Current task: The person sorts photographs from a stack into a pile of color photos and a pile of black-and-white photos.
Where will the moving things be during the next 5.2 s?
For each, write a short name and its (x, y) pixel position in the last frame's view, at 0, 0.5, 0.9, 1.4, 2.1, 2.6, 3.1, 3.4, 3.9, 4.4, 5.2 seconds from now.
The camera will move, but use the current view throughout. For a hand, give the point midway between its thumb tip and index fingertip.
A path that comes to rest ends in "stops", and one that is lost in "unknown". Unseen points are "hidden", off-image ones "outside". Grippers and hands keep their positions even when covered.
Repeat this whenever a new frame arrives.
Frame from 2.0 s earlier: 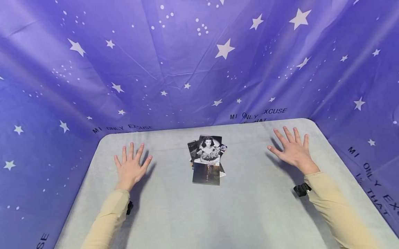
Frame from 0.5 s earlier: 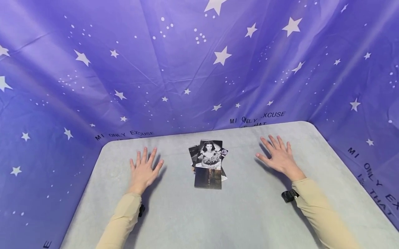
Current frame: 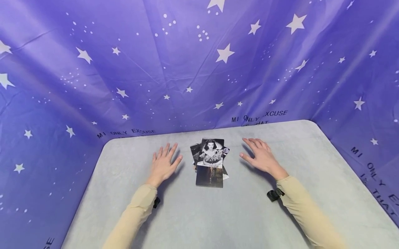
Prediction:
black-and-white portrait photo of a woman: (211, 153) (211, 153) (211, 152) (210, 154) (209, 153) (209, 151) (213, 150) (215, 150) (225, 151) (232, 152) (243, 156)
left hand: (181, 150) (196, 152) (204, 151) (206, 151) (204, 153) (201, 152) (204, 153) (208, 152) (216, 155) (224, 156) (235, 160)
right hand: (246, 147) (228, 150) (225, 152) (222, 153) (221, 153) (220, 152) (224, 151) (228, 151) (237, 152) (245, 154) (256, 157)

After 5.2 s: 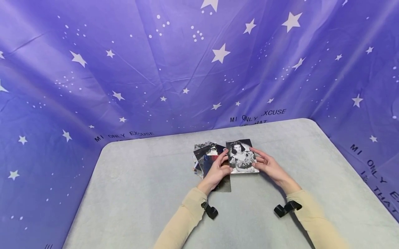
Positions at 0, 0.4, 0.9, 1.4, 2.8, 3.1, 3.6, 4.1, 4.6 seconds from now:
black-and-white portrait photo of a woman: (242, 156) (250, 160) (258, 161) stops
left hand: (234, 161) (242, 164) (253, 165) (255, 167) (255, 166) (250, 164) (239, 163) (222, 159) (203, 164)
right hand: (255, 157) (262, 160) (271, 160) (272, 162) (275, 159) (272, 158) (256, 161) (243, 165) (237, 168)

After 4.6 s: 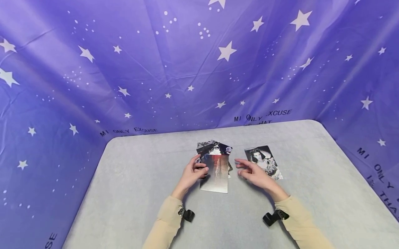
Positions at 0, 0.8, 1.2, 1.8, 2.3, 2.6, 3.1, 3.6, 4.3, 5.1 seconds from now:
red and blue color photo: (214, 173) (212, 172) (212, 171) (206, 167) (199, 163) (194, 162) (186, 164) (174, 168) (163, 171) (161, 172)
left hand: (206, 162) (200, 169) (199, 170) (196, 167) (189, 164) (184, 163) (176, 166) (163, 168) (154, 172) (153, 174)
right hand: (240, 168) (230, 171) (228, 169) (221, 166) (214, 160) (209, 159) (199, 162) (186, 167) (176, 172) (174, 172)

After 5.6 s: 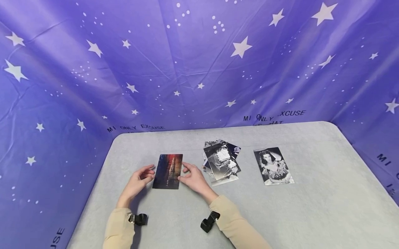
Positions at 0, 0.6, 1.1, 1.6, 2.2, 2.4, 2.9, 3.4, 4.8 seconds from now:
left hand: (156, 172) (158, 171) (165, 171) (173, 171) (184, 171) (188, 171) (203, 172) (211, 171) (207, 171)
right hand: (183, 171) (191, 170) (204, 166) (217, 163) (231, 159) (234, 158) (238, 158) (238, 160) (238, 163)

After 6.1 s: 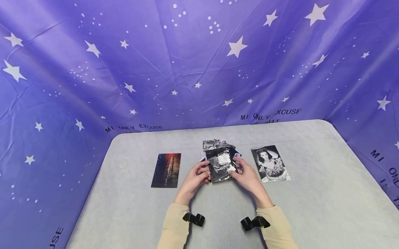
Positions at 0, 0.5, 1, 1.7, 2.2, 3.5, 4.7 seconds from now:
dark black-and-white photo with white patch: (221, 164) (222, 165) (227, 166) (236, 164) (247, 164) (270, 166) (270, 165)
left hand: (212, 169) (214, 168) (218, 167) (227, 166) (237, 165) (262, 167) (263, 165)
right hand: (236, 166) (236, 165) (239, 163) (248, 162) (259, 163) (283, 164) (283, 164)

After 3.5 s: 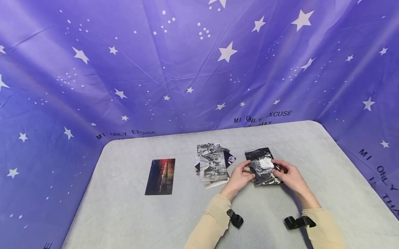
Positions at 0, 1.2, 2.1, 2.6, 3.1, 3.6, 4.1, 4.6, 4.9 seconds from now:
left hand: (256, 169) (257, 167) (250, 168) (239, 168) (223, 167) (212, 166) (203, 166) stops
right hand: (276, 166) (276, 166) (277, 163) (271, 164) (260, 165) (247, 167) (233, 167) stops

